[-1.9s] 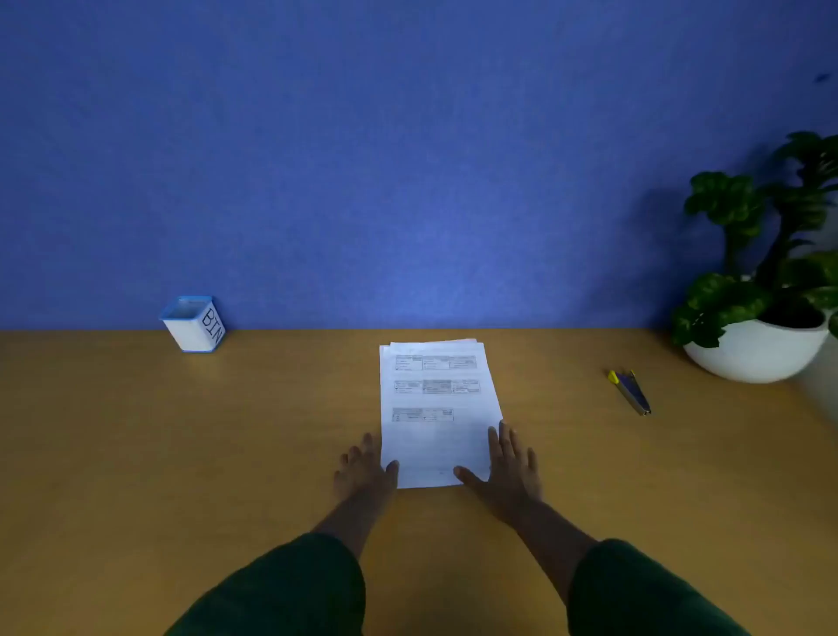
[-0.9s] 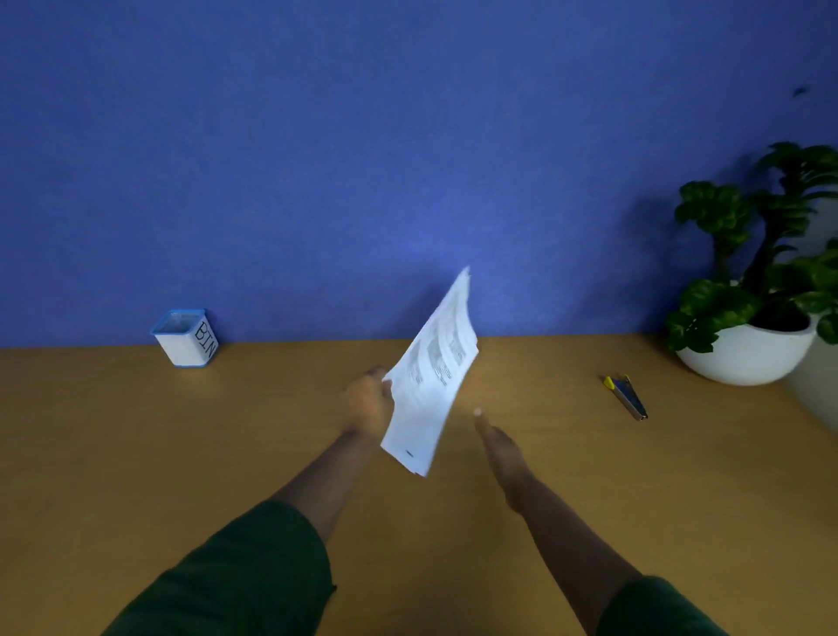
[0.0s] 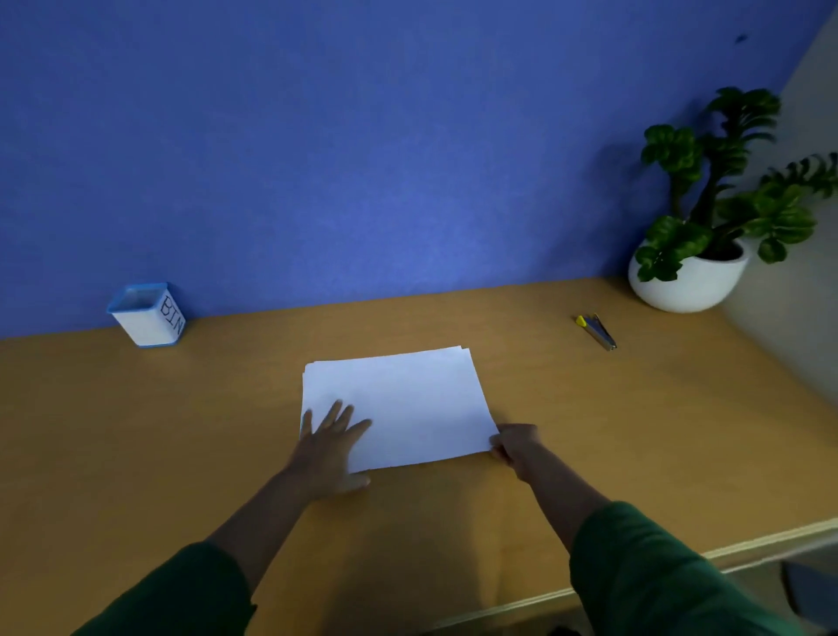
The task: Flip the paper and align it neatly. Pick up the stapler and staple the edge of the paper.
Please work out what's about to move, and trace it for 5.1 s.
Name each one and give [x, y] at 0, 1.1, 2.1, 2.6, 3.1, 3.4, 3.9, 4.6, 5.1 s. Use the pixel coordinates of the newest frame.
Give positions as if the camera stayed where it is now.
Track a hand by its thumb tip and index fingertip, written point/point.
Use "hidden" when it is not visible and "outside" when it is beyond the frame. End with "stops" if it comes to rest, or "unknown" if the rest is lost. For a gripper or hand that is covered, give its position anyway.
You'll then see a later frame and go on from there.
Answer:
stack of white printed papers: [397, 407] [409, 388] [409, 388] [385, 400] [374, 405] stops
metal stapler with yellow tips: [597, 330] [597, 330] [535, 333] [483, 435] [466, 452] [462, 459] [460, 448] [459, 448] [458, 458]
left hand: [369, 473]/[367, 416] [494, 420]/[461, 402] [480, 435]/[470, 407] [437, 482]/[438, 465] [442, 468]/[429, 425] [444, 472]/[431, 425] [444, 475]/[430, 426] stops
right hand: [493, 450]/[491, 443] [616, 354]/[623, 347] [556, 334]/[551, 336] [469, 420]/[470, 429] [470, 458]/[463, 448] [466, 463]/[454, 450] [463, 456]/[456, 443] [459, 449]/[451, 441] [458, 458]/[448, 450]

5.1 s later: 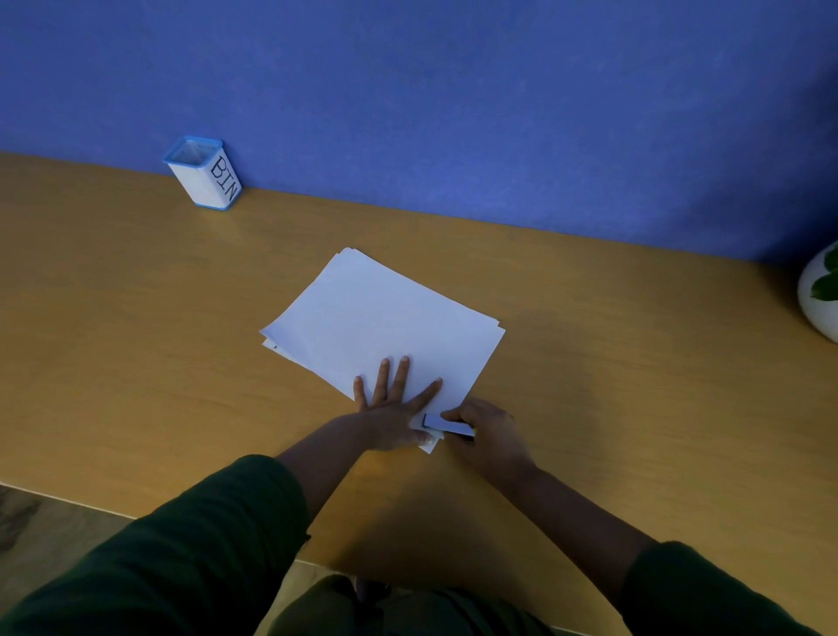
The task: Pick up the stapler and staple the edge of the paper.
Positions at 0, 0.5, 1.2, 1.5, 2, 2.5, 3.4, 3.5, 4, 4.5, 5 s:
metal stapler with yellow tips: [449, 426] [456, 425] [459, 420] [448, 427] [449, 424] [459, 407] [460, 420] [462, 423] [460, 416] [448, 422] [451, 414]
right hand: [447, 427]/[441, 414] [456, 430]/[452, 419] [455, 426]/[452, 412] [443, 430]/[440, 413] [445, 425]/[440, 411] [448, 417]/[450, 401] [460, 426]/[455, 413] [462, 426]/[458, 416] [458, 421]/[453, 409] [444, 423]/[440, 413] [441, 420]/[444, 403]

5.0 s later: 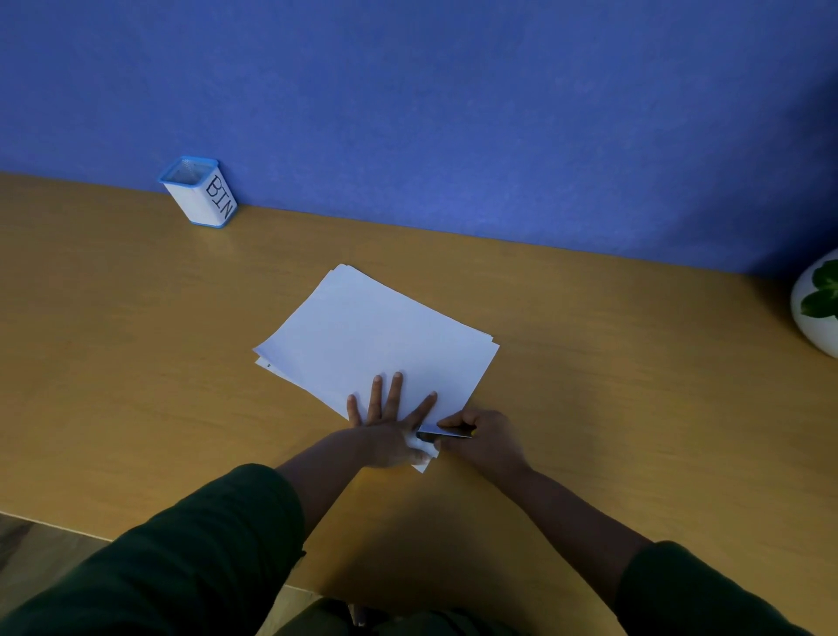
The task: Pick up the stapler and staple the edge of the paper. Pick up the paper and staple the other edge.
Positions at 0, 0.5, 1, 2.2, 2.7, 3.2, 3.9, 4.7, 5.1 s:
metal stapler with yellow tips: [445, 433] [446, 438] [443, 433] [440, 435] [447, 437] [453, 425] [460, 426] [508, 440] [515, 456]
left hand: [428, 454]/[430, 393] [430, 459]/[432, 392] [429, 456]/[431, 394] [428, 457]/[430, 392] [426, 455]/[429, 392] [424, 455]/[429, 390] [428, 460]/[431, 390] [393, 439]/[430, 392] [379, 415]/[428, 386]
right hand: [435, 439]/[439, 421] [443, 442]/[441, 426] [433, 442]/[437, 424] [434, 439]/[435, 422] [436, 442]/[439, 426] [442, 430]/[448, 417] [445, 423]/[451, 414] [499, 428]/[497, 428] [505, 442]/[504, 442]

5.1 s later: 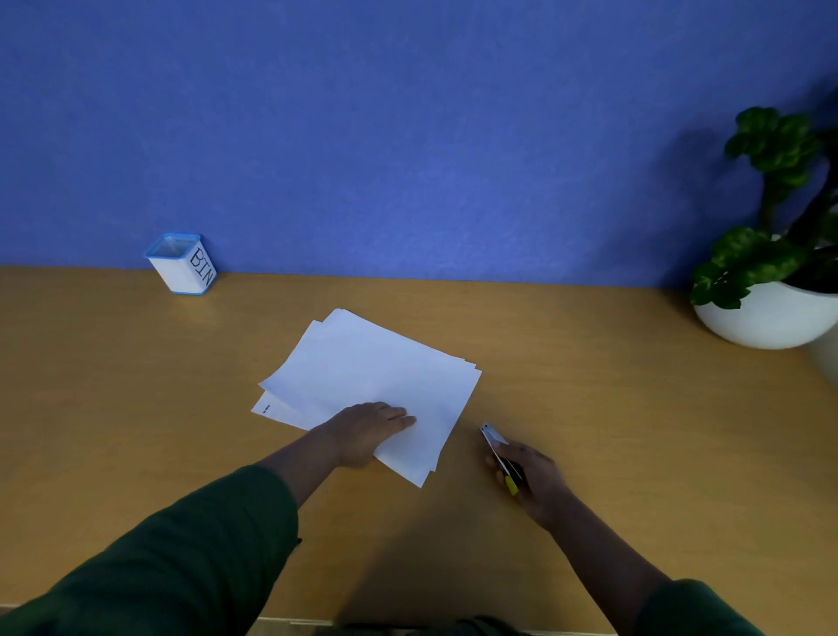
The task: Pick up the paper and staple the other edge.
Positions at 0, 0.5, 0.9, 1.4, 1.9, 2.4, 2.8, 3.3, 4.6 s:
stack of white printed papers: [369, 388] [368, 385] [392, 407] [443, 393] [475, 381] [482, 385] [490, 391] [480, 380] [496, 386]
metal stapler with yellow tips: [501, 458] [503, 459] [500, 423] [510, 334] [550, 288] [562, 275] [580, 258] [576, 248] [580, 246]
left hand: [374, 443]/[416, 410] [406, 439]/[415, 410] [424, 372]/[427, 359] [463, 337]/[472, 325] [487, 309]/[503, 301] [503, 289]/[517, 279] [507, 270]/[523, 271] [510, 255]/[520, 261] [515, 246]/[536, 246]
right hand: [491, 445]/[490, 448] [492, 448]/[489, 450] [490, 417]/[492, 414] [500, 343]/[506, 322] [539, 297]/[534, 274] [552, 284]/[543, 269] [567, 268]/[561, 250] [561, 253]/[552, 240] [561, 262]/[560, 232]

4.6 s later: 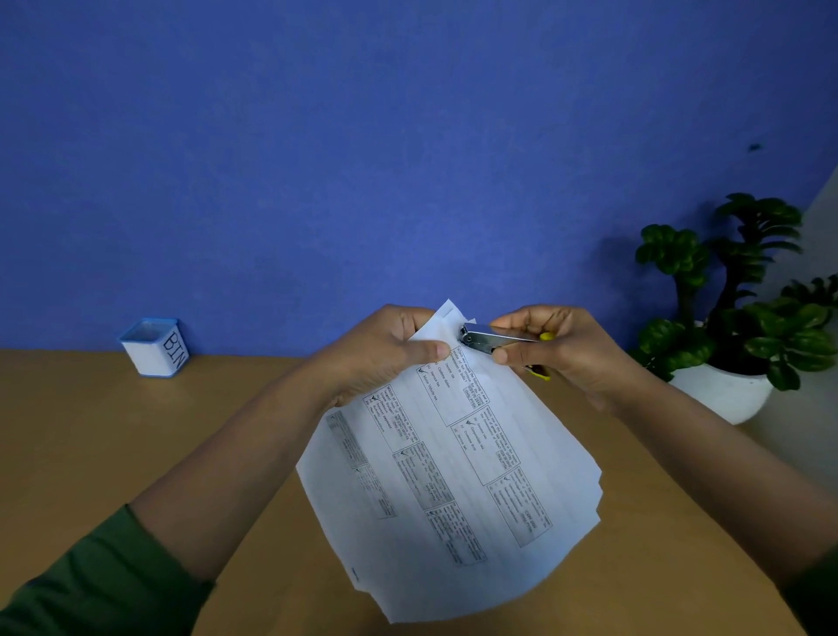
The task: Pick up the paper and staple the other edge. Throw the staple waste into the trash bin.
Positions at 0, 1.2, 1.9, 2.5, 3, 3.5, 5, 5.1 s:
stack of white printed papers: [443, 472] [409, 487] [410, 486] [376, 478] [409, 449] [392, 463] [400, 446] [389, 463]
metal stapler with yellow tips: [504, 344] [563, 510] hidden hidden hidden [565, 511] stops
left hand: [450, 343]/[466, 343] [418, 378]/[434, 375] [427, 373]/[435, 364] [427, 358]/[425, 354] [435, 348]/[434, 350] [434, 358]/[432, 364] [341, 376]/[343, 386] [325, 395]/[328, 406]
right hand: [489, 357]/[487, 332] [554, 494]/[560, 504] [434, 376]/[439, 379] [441, 358]/[443, 368] [446, 345]/[450, 356] [457, 351]/[457, 366] [533, 403]/[527, 406] [544, 418]/[537, 423]

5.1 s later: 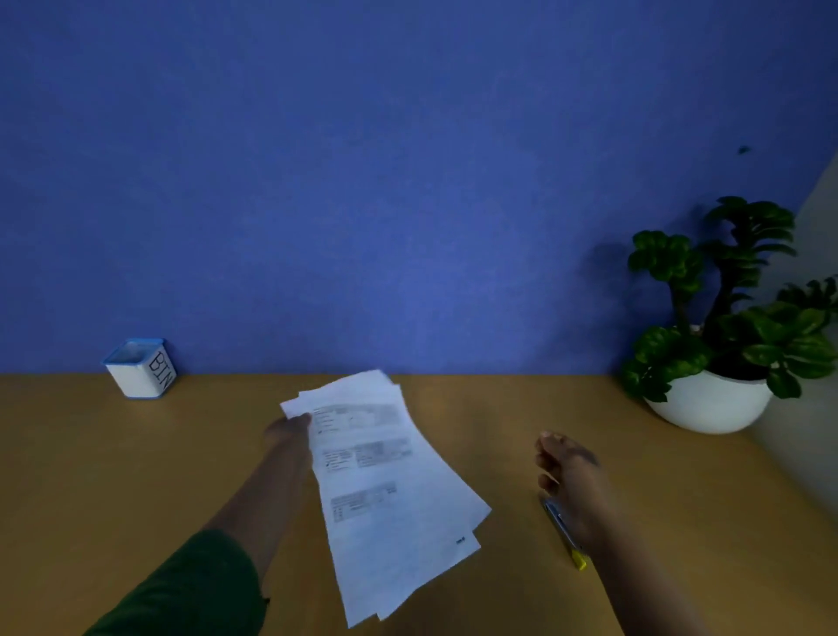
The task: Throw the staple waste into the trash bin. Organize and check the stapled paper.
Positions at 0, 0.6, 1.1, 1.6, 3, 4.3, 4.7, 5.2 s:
stack of white printed papers: [382, 483] [409, 504] stops
left hand: [314, 415]/[318, 427] [332, 428]/[310, 427] [305, 450]/[291, 441] [212, 450]/[204, 439] [107, 458]/[112, 433] [265, 476]/[260, 446] [343, 491]/[327, 463] [375, 545]/[350, 470]
right hand: [539, 435]/[533, 440] [504, 440]/[500, 445] [447, 435]/[445, 437] [315, 416]/[311, 417] [147, 329]/[138, 332] [357, 485]/[367, 480] [444, 527]/[482, 488] [445, 538]/[505, 499]

